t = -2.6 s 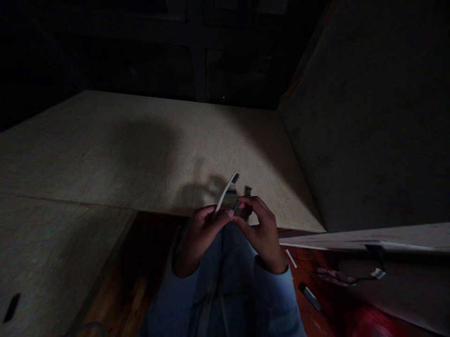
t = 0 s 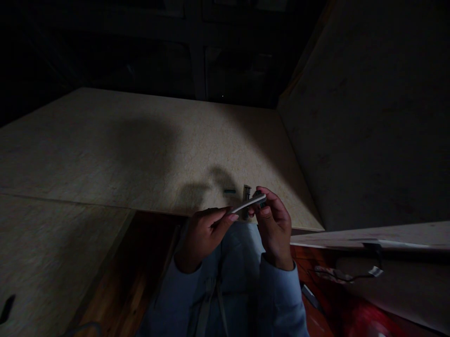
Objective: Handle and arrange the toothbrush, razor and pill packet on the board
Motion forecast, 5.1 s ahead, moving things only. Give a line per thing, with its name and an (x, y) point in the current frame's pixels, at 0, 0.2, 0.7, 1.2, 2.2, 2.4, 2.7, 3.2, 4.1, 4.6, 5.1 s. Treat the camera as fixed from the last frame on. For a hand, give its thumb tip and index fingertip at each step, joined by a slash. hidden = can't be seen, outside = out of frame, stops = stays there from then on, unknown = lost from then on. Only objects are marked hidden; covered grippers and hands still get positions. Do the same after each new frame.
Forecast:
white toothbrush with dark bristles: (245, 205) (249, 209) (240, 200) (248, 210) (243, 202) (249, 209) (247, 210) (233, 196) (234, 193) (234, 193) (229, 192)
dark razor cartridge with green strip: (260, 199) (260, 197) (257, 202) (258, 197) (261, 203) (262, 196) (262, 196) (258, 202) (242, 208) (238, 206) (233, 205)
left hand: (233, 217)/(237, 219) (234, 221)/(239, 221) (231, 212)/(233, 206) (236, 225)/(235, 225) (233, 215)/(235, 216) (236, 220)/(237, 224) (235, 220)/(235, 224) (225, 207)/(224, 212) (234, 208)/(230, 219) (237, 211)/(232, 220) (236, 209)/(232, 215)
right hand: (263, 207)/(258, 190) (264, 205)/(260, 191) (258, 208)/(256, 192) (262, 207)/(260, 193) (265, 209)/(260, 191) (266, 206)/(263, 190) (264, 207)/(263, 190) (262, 209)/(256, 192) (242, 218)/(243, 198) (237, 219)/(239, 198) (235, 218)/(234, 199)

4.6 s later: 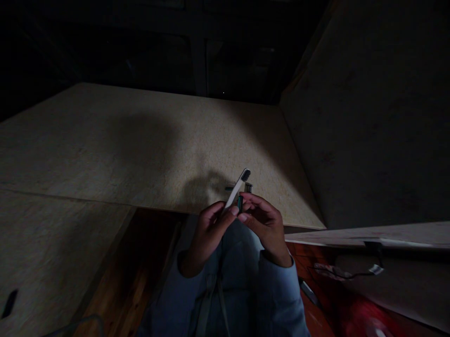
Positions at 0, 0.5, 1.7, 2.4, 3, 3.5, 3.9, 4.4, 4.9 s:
white toothbrush with dark bristles: (236, 190) (231, 189) (231, 199) (247, 212) (231, 185) (231, 188) (228, 187) stops
dark razor cartridge with green strip: (240, 203) (235, 203) (239, 203) (239, 205) (278, 206) hidden hidden hidden hidden
left hand: (239, 209)/(234, 218) (238, 206)/(234, 213) (229, 206)/(231, 209) (236, 213)/(240, 214) (225, 199)/(228, 200) (227, 200)/(226, 205) (223, 201)/(223, 206) stops
right hand: (239, 216)/(241, 195) (236, 216)/(236, 196) (243, 201)/(236, 206) (244, 206)/(239, 215) (275, 208)/(275, 205) (305, 205)/(305, 203) (304, 201)/(302, 201) stops

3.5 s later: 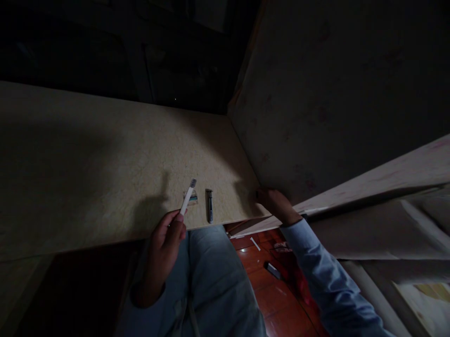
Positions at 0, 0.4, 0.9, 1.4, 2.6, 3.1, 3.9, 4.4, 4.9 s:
white toothbrush with dark bristles: (187, 200) (184, 200) (182, 201) (182, 202) (224, 204) (252, 196) stops
left hand: (185, 214)/(186, 219) (181, 215)/(183, 220) (179, 215)/(181, 220) (180, 215)/(183, 217) (225, 232)/(209, 208) (214, 227)/(208, 209) (213, 226)/(212, 214) (208, 224)/(208, 213) (195, 221)/(195, 211)
right hand: (258, 199)/(258, 198) (257, 196)/(255, 196) (258, 196)/(256, 197) (257, 196)/(257, 196) (224, 214)/(223, 224) (249, 193)/(252, 191) (250, 194)/(250, 196) (253, 193)/(251, 196) (209, 206)/(208, 201)

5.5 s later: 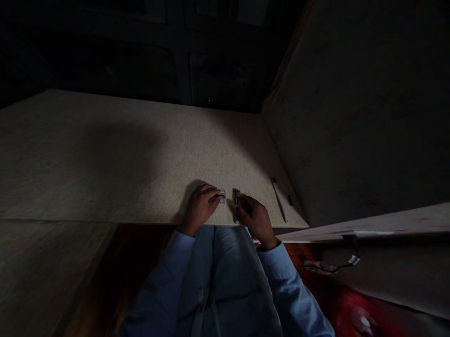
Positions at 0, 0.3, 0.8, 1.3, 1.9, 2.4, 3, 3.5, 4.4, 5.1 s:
black and silver razor handle: (236, 203) (236, 204) (235, 202) (237, 201) (249, 202) (252, 203) (249, 203) (248, 206) (238, 206) (227, 207)
left hand: (219, 197)/(223, 193) (219, 197)/(223, 196) (218, 195)/(221, 198) (221, 190)/(218, 187) (222, 194)/(216, 187) (227, 199)/(222, 191) (225, 199)/(223, 195) (226, 200)/(223, 195) (216, 195)/(210, 193) (217, 193)/(217, 186)
right hand: (236, 205)/(237, 199) (234, 205)/(237, 198) (234, 206)/(237, 200) (237, 206)/(237, 199) (250, 204)/(248, 200) (252, 204)/(248, 201) (250, 205)/(246, 201) (249, 208)/(245, 203) (240, 202)/(238, 203) (229, 201)/(224, 200)

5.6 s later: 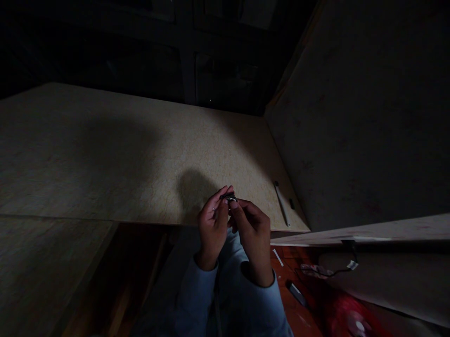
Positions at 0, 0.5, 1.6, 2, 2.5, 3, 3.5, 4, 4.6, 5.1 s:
black and silver razor handle: (234, 204) (238, 204) (239, 210) (239, 210) (239, 210) (240, 209) (241, 208) stops
razor cartridge in clear packet: (227, 197) (231, 198) (231, 203) (232, 203) (232, 203) (235, 203) stops
left hand: (226, 199)/(227, 188) (223, 199)/(232, 190) (229, 214)/(226, 198) (228, 214)/(228, 199) (231, 213)/(229, 198) (231, 213)/(229, 198) (232, 212)/(229, 197) (237, 214)/(233, 196) stops
right hand: (233, 204)/(227, 202) (238, 206)/(231, 203) (240, 216)/(233, 205) (240, 217)/(234, 205) (239, 216)/(234, 206) (241, 215)/(236, 204) (241, 214)/(237, 206) (242, 214)/(239, 207) stops

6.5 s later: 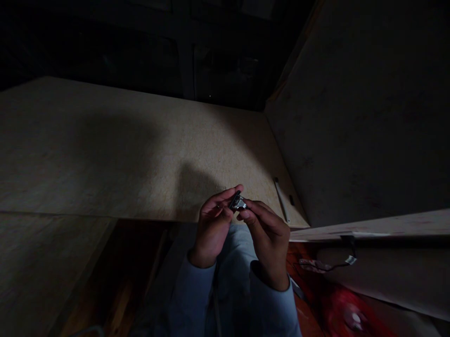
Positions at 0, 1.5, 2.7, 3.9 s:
black and silver razor handle: (241, 205) (260, 213) (254, 212) (249, 208)
razor cartridge in clear packet: (235, 198) (253, 207) (249, 208) (243, 204)
left hand: (232, 208)/(230, 193) (256, 219)/(253, 199) (251, 219)/(249, 200) (244, 215)/(241, 197)
right hand: (242, 213)/(239, 201) (261, 219)/(258, 209) (255, 217)/(248, 207) (249, 213)/(241, 206)

